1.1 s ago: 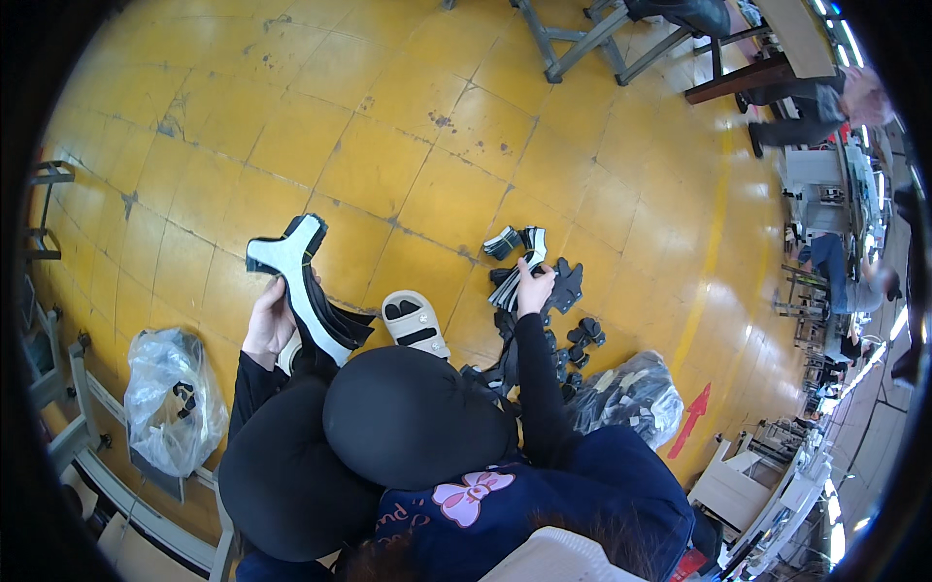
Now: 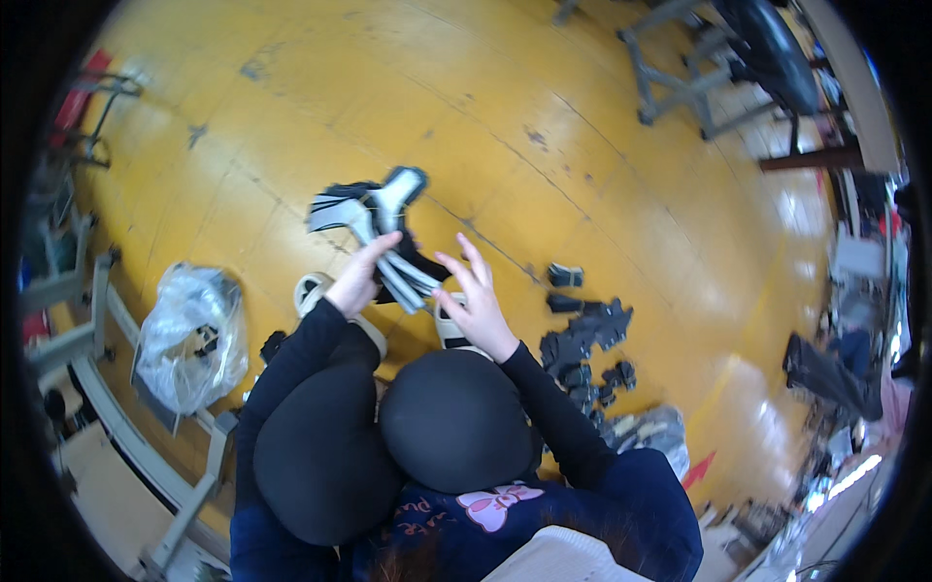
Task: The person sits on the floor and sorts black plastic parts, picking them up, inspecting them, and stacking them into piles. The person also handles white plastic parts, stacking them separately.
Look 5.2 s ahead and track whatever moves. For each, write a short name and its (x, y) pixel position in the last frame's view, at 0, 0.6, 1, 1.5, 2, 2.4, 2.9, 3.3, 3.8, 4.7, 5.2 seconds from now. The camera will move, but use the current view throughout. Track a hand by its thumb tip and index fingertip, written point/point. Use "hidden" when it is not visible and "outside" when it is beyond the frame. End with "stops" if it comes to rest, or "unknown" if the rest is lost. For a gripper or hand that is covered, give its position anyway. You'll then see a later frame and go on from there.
large stack of white-faced black Y-shaped parts: (393, 211) (413, 238) (417, 236) (402, 216) (421, 219) (412, 199) (372, 196) (319, 203) (180, 211) (260, 228) (273, 226)
bundle of curved grey-white strips: (367, 233) (375, 248) (388, 244) (342, 233) (361, 241) (354, 235) (316, 227) hidden hidden (196, 289) (207, 284)
bundle of curved black strips: (571, 304) (565, 309) (500, 259) (390, 241) (398, 246) (388, 200) (370, 241) (354, 280) (224, 322) (205, 379) (212, 379)
small bundle of grey and black oval tabs: (565, 275) (565, 275) (565, 275) (565, 275) (557, 251) (398, 250) hidden hidden hidden hidden hidden
left hand: (393, 236)/(408, 235) (392, 261)/(410, 247) (388, 243)/(407, 240) (373, 252)/(401, 245) (397, 260)/(408, 245) (379, 263)/(393, 238) (338, 268)/(360, 250) (272, 287)/(323, 231) (176, 303)/(226, 219) (225, 330)/(275, 258) (238, 330)/(283, 261)
right hand: (441, 293)/(448, 255) (577, 301)/(586, 302) (500, 278)/(497, 248) (461, 264)/(472, 232) (543, 265)/(560, 247) (402, 268)/(421, 221) (363, 308)/(381, 223) (542, 370)/(549, 360) (553, 422)/(561, 427) (556, 341)/(562, 342) (542, 318)/(545, 315)

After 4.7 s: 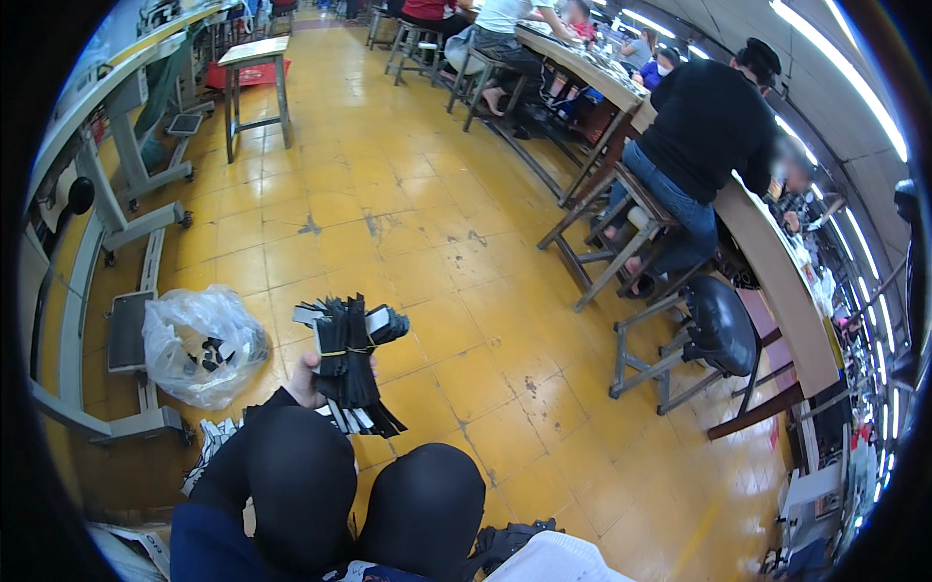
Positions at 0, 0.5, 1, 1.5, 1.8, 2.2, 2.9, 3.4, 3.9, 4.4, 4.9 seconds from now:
large stack of white-faced black Y-shaped parts: (382, 326) (395, 330) (428, 321) (432, 382) (422, 393) (365, 306) (416, 380) (389, 364) (350, 345) (364, 335) (295, 287)
bundle of curved grey-white strips: (312, 319) (324, 323) (354, 318) (341, 311) (332, 307) (321, 301) (402, 351) (387, 336) (337, 321) (309, 292) (275, 256)
bundle of curved black strips: (345, 354) (358, 357) (391, 352) (376, 339) (367, 331) (355, 319) hidden hidden hidden hidden hidden
small bundle of grey and black oval tabs: hidden hidden hidden (416, 409) (411, 409) (403, 410) (388, 411) (389, 370) (344, 344) (318, 318) (284, 281)
yellow rubber band: hidden hidden hidden (438, 312) (384, 398) (445, 315) (378, 363) (397, 372) (358, 351) (357, 339) (319, 282)
left hand: (315, 355)/(367, 350) (328, 362)/(374, 354) (354, 366)/(391, 358) (403, 417)/(432, 393) (418, 382)/(431, 392) (327, 322)/(377, 320) (377, 419)/(397, 382) (381, 383)/(394, 367) (341, 349)/(360, 345) (322, 313)/(340, 316) (302, 335)/(288, 279)
right hand: (489, 544)/(494, 547) (495, 501)/(499, 499) (444, 338)/(443, 317) (433, 360)/(422, 295) (414, 444)/(368, 388) (626, 346)/(608, 315) (415, 337)/(413, 291) (413, 399)/(400, 393) (418, 367)/(422, 336) (391, 348)/(390, 315) (335, 309)/(365, 244)

